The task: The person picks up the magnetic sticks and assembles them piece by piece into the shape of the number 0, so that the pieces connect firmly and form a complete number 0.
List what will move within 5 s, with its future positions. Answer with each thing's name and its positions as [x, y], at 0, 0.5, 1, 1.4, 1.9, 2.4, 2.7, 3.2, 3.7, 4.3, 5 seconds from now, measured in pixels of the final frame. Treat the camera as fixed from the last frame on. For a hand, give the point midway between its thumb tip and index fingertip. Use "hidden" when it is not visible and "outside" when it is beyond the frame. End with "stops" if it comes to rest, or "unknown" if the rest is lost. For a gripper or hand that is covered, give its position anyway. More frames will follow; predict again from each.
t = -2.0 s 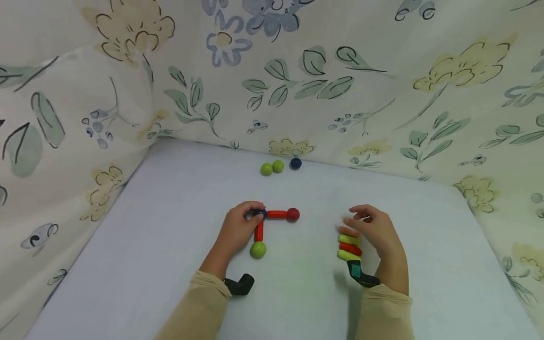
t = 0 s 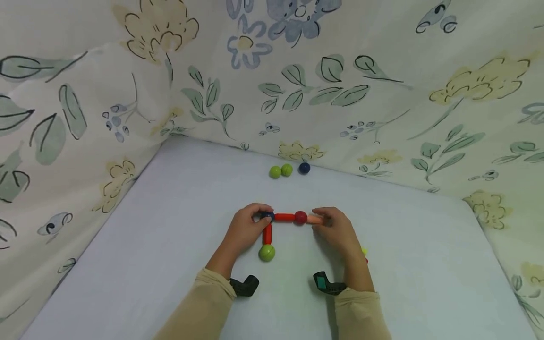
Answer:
peach magnetic stick: [315, 220] [312, 220] [312, 220] [314, 220] [313, 223] [312, 225] [311, 227] [307, 232] [302, 238] stops
right hand: [314, 219] [307, 219] [304, 222] [302, 219] [301, 216] [299, 222] [300, 222] [298, 218] [300, 219] [302, 215] [303, 213]

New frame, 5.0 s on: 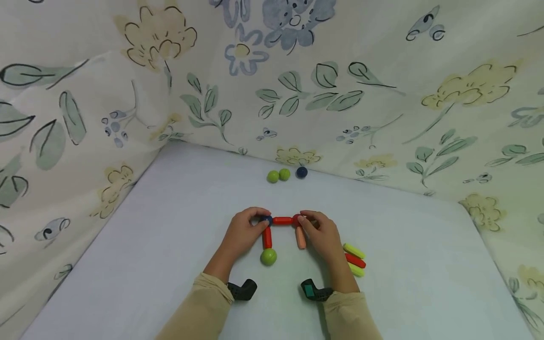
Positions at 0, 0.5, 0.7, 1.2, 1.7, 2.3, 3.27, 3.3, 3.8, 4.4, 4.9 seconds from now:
peach magnetic stick: [300, 238] [298, 237] [298, 237] [298, 237] [298, 237] [298, 237] [303, 232] [303, 232] [302, 228] [302, 216] [298, 213]
dark blue magnetic ball: [302, 173] [302, 173] [302, 173] [302, 173] [321, 201] [309, 250] [312, 243] [312, 243] [310, 241] [318, 225] [316, 216]
right hand: [300, 216] [303, 213] [304, 198] [304, 178] [312, 202] [299, 253] [302, 235] [302, 234] [302, 232] [316, 228] [305, 230]

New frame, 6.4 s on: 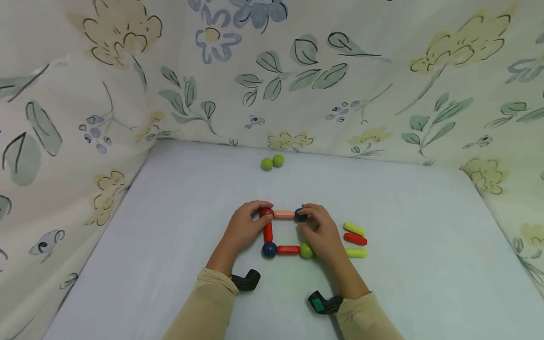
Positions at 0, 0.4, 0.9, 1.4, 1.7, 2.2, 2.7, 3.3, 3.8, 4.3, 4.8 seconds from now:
magnetic assembly of red sticks and balls: [268, 231] [268, 231] [267, 232] [267, 236] [268, 236] [264, 234] [260, 230] [253, 227] stops
peach magnetic stick: [284, 214] [284, 215] [283, 215] [285, 220] [285, 220] [281, 216] [276, 212] [265, 208] stops
dark blue magnetic ball: [300, 215] [286, 208] stops
yellow-green magnetic stick: [354, 229] [354, 229] [352, 228] [316, 224] [317, 225] [311, 219] [299, 208] stops
green magnetic ball: [278, 161] [278, 161] [278, 161] [278, 161] [278, 161] [278, 161] [278, 161] [278, 161] [278, 161] [291, 174] [318, 192]
left hand: [272, 212] [271, 213] [271, 212] [272, 215] [272, 215] [269, 213] [264, 210] [254, 207] stops
right hand: [298, 219] [315, 212] [349, 225] [313, 225] [309, 227] [306, 220] [328, 217] [313, 216] [273, 174] [286, 175] [310, 192]

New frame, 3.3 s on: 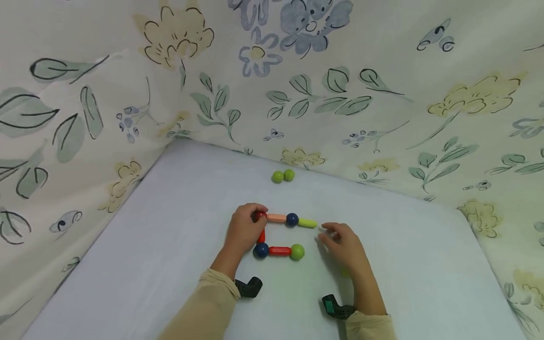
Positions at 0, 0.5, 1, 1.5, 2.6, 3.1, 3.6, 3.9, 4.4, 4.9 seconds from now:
green magnetic ball: [289, 175] [289, 175] [301, 188] [326, 208] [325, 222] [323, 219] stops
red magnetic stick: [358, 260] [358, 260] [358, 260] [358, 260] [358, 260] [358, 260] [358, 260] [358, 260] [352, 256] [316, 252]
right hand: [320, 231] [286, 186] [297, 188] [319, 208] [316, 222] [315, 220] [324, 217] [347, 231] [343, 251] [312, 256]

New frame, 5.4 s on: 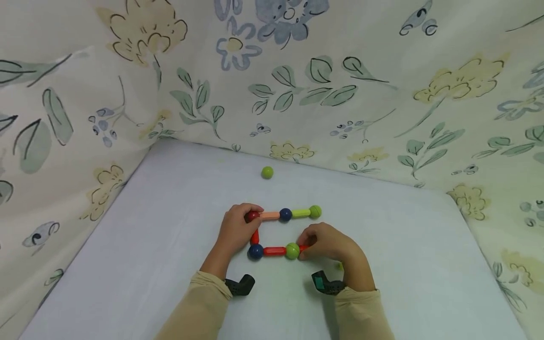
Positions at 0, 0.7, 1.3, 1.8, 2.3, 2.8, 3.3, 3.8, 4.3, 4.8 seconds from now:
green magnetic ball: [267, 173] [267, 173] [267, 173] [266, 175] [279, 186] [324, 224] [322, 240] [322, 239] [324, 238] [325, 236]
right hand: [299, 254] [290, 253] [282, 204] [261, 179] [275, 186] [318, 224] [314, 246] [313, 246] [314, 244] [316, 242]

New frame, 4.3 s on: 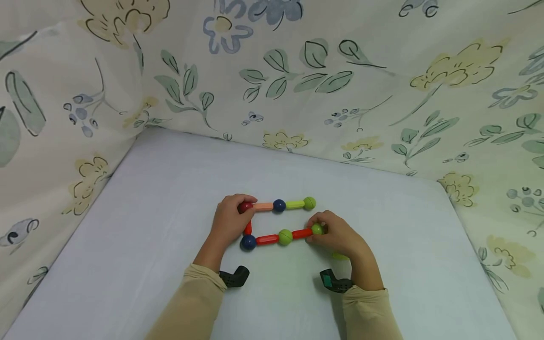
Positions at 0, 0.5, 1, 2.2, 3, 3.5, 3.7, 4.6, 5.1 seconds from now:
magnetic assembly of red sticks and balls: [247, 228] [248, 228] [248, 228] [249, 228] [249, 228] [250, 227] [249, 228] [252, 234] [274, 248]
peach magnetic stick: [264, 207] [263, 207] [264, 207] [263, 207] [264, 206] [264, 206] [263, 205] [265, 211] [268, 223]
yellow-green magnetic stick: [295, 205] [295, 205] [295, 205] [295, 205] [295, 205] [295, 205] [295, 205] [294, 202] [283, 195]
green magnetic ball: [309, 203] [309, 203] [309, 203] [309, 203] [309, 203] [309, 203] [309, 203] [308, 198] [291, 184]
red magnetic stick: [302, 233] [302, 232] [303, 229] [302, 233] [302, 233] [302, 233] [302, 233] [306, 233] [311, 212]
green magnetic ball: [318, 230] [319, 228] [319, 224] [318, 230] [318, 230] [318, 230] [318, 230] [317, 210] [317, 200]
yellow-green magnetic stick: [340, 256] [340, 256] [340, 256] [339, 238] [315, 211] [313, 213] [313, 214] [313, 211] [304, 192]
right hand: [309, 236] [310, 234] [312, 227] [339, 244] [316, 214] [313, 212] [315, 212] [315, 216] [320, 203]

